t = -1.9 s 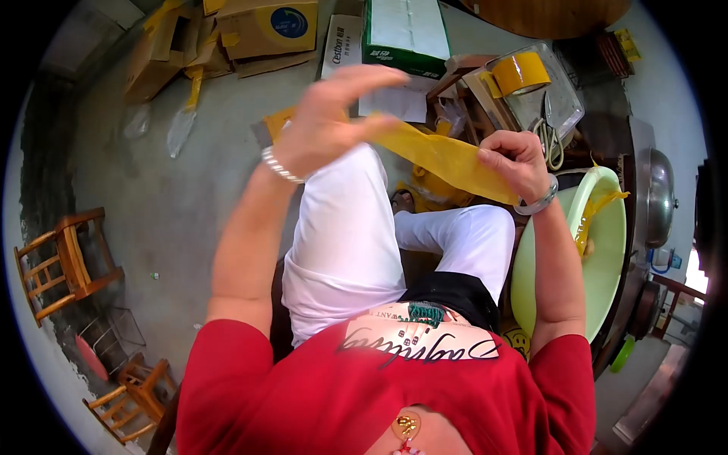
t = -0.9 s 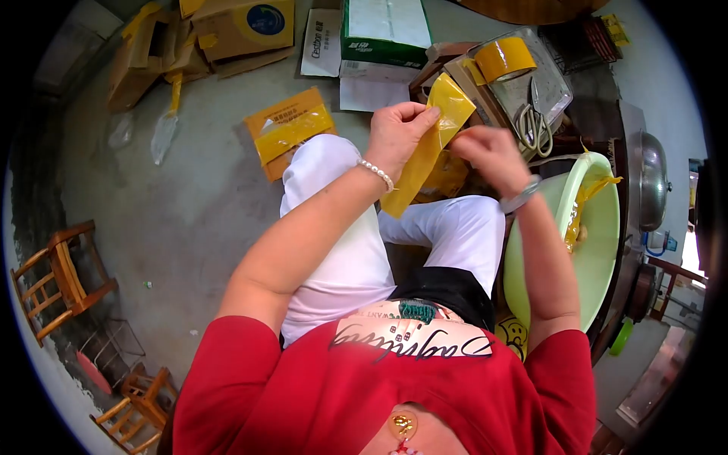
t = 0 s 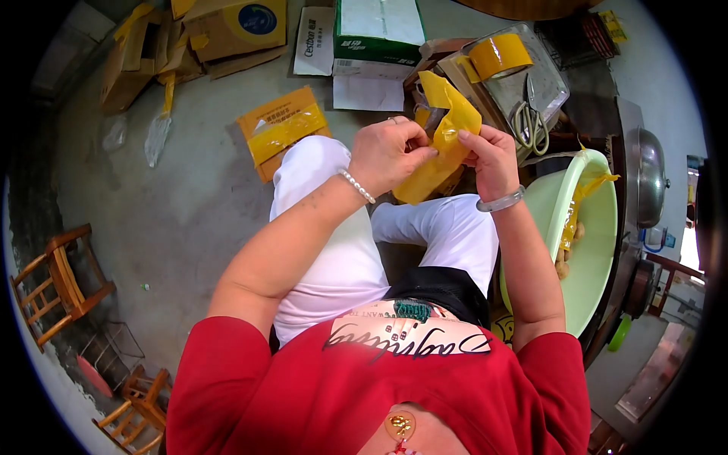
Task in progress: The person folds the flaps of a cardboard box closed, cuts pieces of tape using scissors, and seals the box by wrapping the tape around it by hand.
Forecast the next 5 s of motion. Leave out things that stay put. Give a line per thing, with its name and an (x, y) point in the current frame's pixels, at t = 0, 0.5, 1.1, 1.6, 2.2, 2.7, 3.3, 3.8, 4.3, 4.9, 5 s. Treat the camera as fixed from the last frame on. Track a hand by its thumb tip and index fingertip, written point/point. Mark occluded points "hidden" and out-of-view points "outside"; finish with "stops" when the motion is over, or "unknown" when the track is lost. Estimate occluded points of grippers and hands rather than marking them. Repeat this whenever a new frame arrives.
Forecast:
strip of yellow packing tape: (446, 139) (459, 138) (391, 133) (364, 87) (289, 53) (279, 83) (295, 90) (282, 104) (281, 106) (275, 101) (275, 85)
left hand: (430, 153)/(420, 146) (420, 135)/(423, 139) (381, 97)/(386, 101) (358, 58)/(357, 62) (280, 44)/(277, 48) (266, 60)/(266, 64) (272, 110)/(258, 109) (233, 127)/(235, 127) (252, 128)/(253, 132) (254, 114)/(258, 110) (274, 110)/(270, 101)
right hand: (463, 133)/(454, 129) (481, 128)/(474, 124) (465, 132)/(465, 102) (372, 95)/(385, 54) (293, 59)/(305, 63) (285, 83)/(288, 85) (331, 60)/(330, 58) (343, 69)/(340, 68) (345, 53)/(348, 41) (290, 100)/(287, 95) (277, 78)/(277, 74)

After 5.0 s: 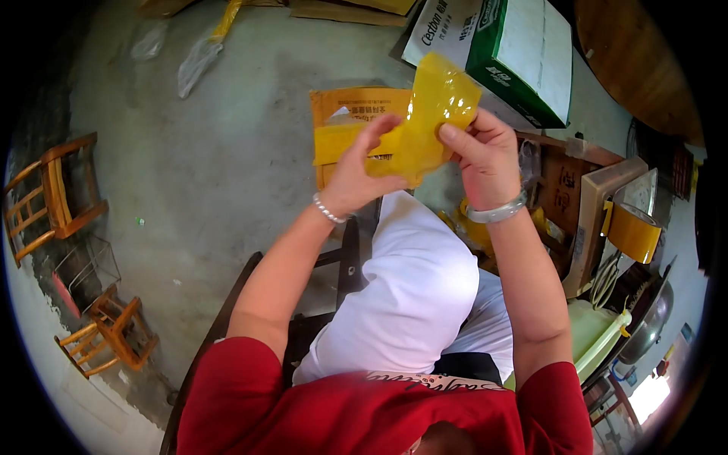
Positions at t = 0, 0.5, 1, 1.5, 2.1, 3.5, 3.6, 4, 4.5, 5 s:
strip of yellow packing tape: (423, 123) (399, 148) (375, 136) (371, 130) (375, 132) (373, 141) (373, 135) (376, 130) (374, 130) (383, 116)
left hand: (400, 156)/(394, 130) (368, 201)/(369, 202) (370, 203)/(369, 205) (373, 198)/(369, 201) (374, 194)/(370, 190) (362, 184)/(363, 183) (362, 195)/(363, 196) (381, 193)/(386, 191) (365, 165)/(373, 166) (386, 145)/(391, 148)
right hand: (442, 130)/(439, 116) (430, 116)/(427, 113) (384, 84)/(385, 82) (375, 78)/(377, 77) (384, 77)/(385, 77) (382, 100)/(373, 90) (386, 95)/(377, 84) (406, 154)/(399, 144) (438, 189)/(431, 185) (403, 181)/(396, 175)

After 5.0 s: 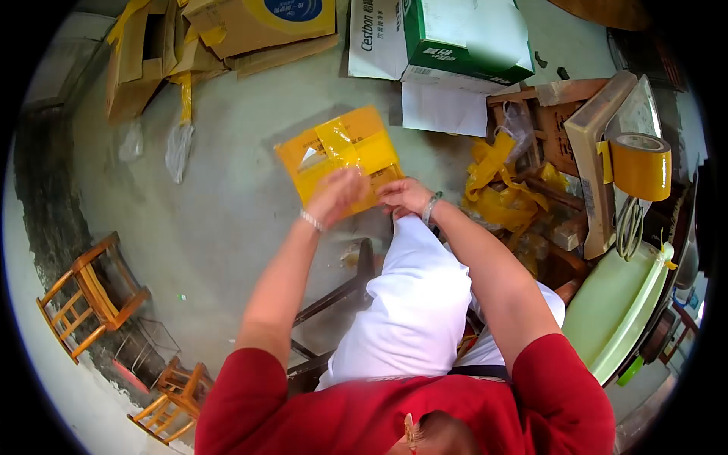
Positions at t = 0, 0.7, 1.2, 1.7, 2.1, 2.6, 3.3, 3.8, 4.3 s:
strip of yellow packing tape: (339, 148) hidden hidden (343, 160) (344, 162) (345, 164) hidden hidden hidden
small orange cardboard box: (339, 160) (342, 162) (343, 157) (342, 166) (342, 164) (341, 165) (307, 187) (293, 198) (294, 203)
left hand: (351, 175)/(359, 174) (349, 144)/(350, 144) (402, 160)/(403, 140) (296, 167)/(276, 159) (342, 177)/(331, 152) (301, 185)/(278, 173) (270, 210)/(273, 207) (320, 190)/(311, 171) (335, 146)/(320, 131)
right hand: (384, 199)/(378, 195) (371, 202)/(368, 194) (412, 186)/(412, 170) (405, 194)/(411, 173) (396, 200)/(395, 182) (395, 196)/(401, 177) (375, 218)/(364, 190) (410, 207)/(406, 193) (438, 222)/(433, 210)

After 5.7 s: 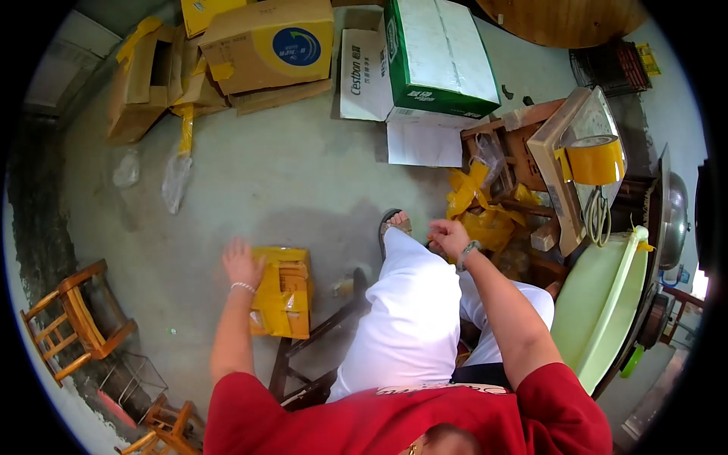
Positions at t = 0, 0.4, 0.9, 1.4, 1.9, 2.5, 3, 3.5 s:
small orange cardboard box: (276, 292) (271, 292) (266, 306) (246, 323) (243, 327) (245, 365) hidden hidden
left hand: (262, 254)/(247, 237) (300, 269)/(292, 269) (307, 306)/(296, 293) (242, 310)/(236, 309) (265, 326)/(256, 311) (248, 363)/(231, 352) (275, 229)/(262, 218) (404, 82)/(395, 91)
right hand: (433, 235)/(427, 228) (445, 237)/(441, 232) (453, 248)/(450, 242) (463, 264)/(459, 259) (445, 251)/(441, 246) (437, 265)/(438, 258) (433, 266)/(433, 258) (487, 268)/(481, 260)

